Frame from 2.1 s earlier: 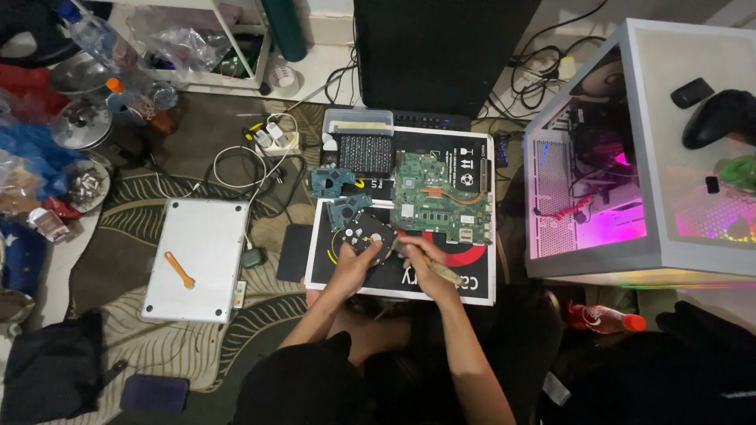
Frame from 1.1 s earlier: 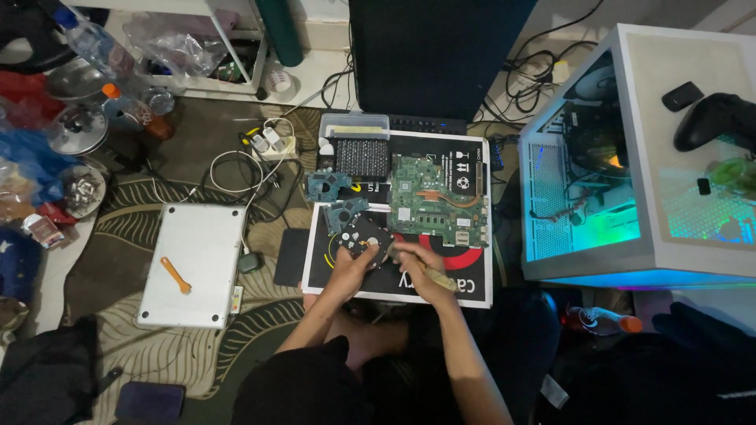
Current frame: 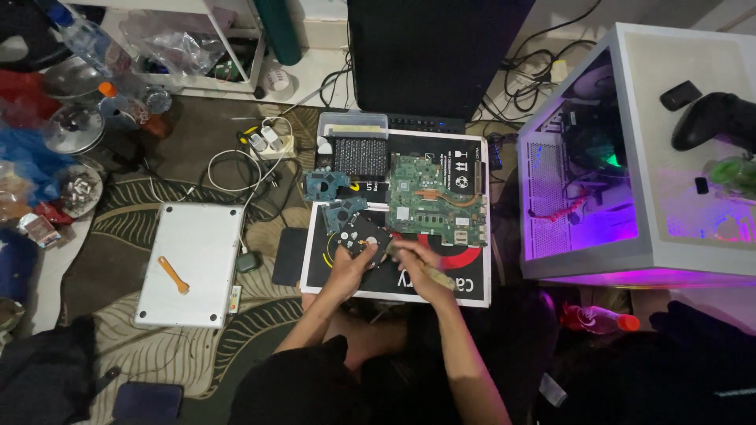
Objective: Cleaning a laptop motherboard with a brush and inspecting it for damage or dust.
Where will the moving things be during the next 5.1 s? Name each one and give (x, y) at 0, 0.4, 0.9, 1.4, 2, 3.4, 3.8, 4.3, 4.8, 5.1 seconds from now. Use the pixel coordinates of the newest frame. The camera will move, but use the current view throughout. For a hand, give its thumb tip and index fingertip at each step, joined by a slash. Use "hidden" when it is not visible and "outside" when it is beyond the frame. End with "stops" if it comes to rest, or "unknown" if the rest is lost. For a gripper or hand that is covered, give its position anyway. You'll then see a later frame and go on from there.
small black circuit board with white pads: (363, 240) (363, 239) (363, 238) (365, 241) (365, 237) (356, 247) (341, 225) (341, 222) (345, 219) (339, 228)
wooden-handled brush: (425, 269) (423, 272) (426, 269) (427, 264) (425, 268) (464, 280) (488, 250) (497, 255) (541, 282) (548, 291)
green laptop motherboard with copper heat pipe: (436, 202) (436, 202) (436, 202) (436, 202) (436, 202) (436, 202) (428, 201) (437, 208) (462, 226) (460, 239)
left hand: (381, 242)/(375, 244) (378, 246)/(372, 245) (380, 245)/(374, 246) (383, 244)/(376, 247) (379, 245)/(373, 245) (373, 252)/(363, 244) (346, 238)/(329, 218) (340, 234)/(323, 219) (359, 234)/(358, 218) (392, 246)/(381, 220)
right hand: (400, 253)/(392, 243) (397, 255)/(388, 248) (401, 253)/(393, 246) (405, 250)/(395, 241) (399, 254)/(392, 247) (453, 246)/(450, 237) (466, 234)/(491, 225) (480, 239)/(499, 229) (519, 250)/(532, 247) (525, 262)/(537, 255)

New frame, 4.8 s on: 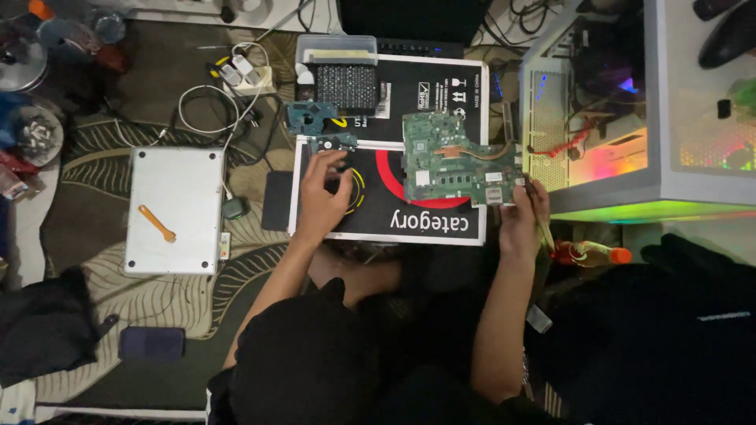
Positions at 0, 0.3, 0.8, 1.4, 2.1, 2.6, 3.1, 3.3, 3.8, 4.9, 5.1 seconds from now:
wooden-handled brush: (539, 217) (544, 226) (507, 219) (453, 212) (454, 211) (452, 216) (450, 215) (453, 212) (455, 211) (449, 212) (446, 214)
green laptop motherboard with copper heat pipe: (458, 161) (456, 175) (418, 184) (404, 174) stops
left hand: (347, 172)/(346, 154) (383, 184)/(372, 157) (403, 207)/(401, 197) (394, 197)/(390, 190) stops
right hand: (518, 185)/(532, 181) (523, 197)/(536, 190) (499, 191)/(508, 183) (438, 190)/(428, 188) (439, 191)/(426, 184) (435, 194)/(423, 190) (430, 195)/(419, 191) (432, 193)/(421, 187) (436, 190)/(422, 182) (427, 194)/(416, 187) (425, 194)/(416, 188)

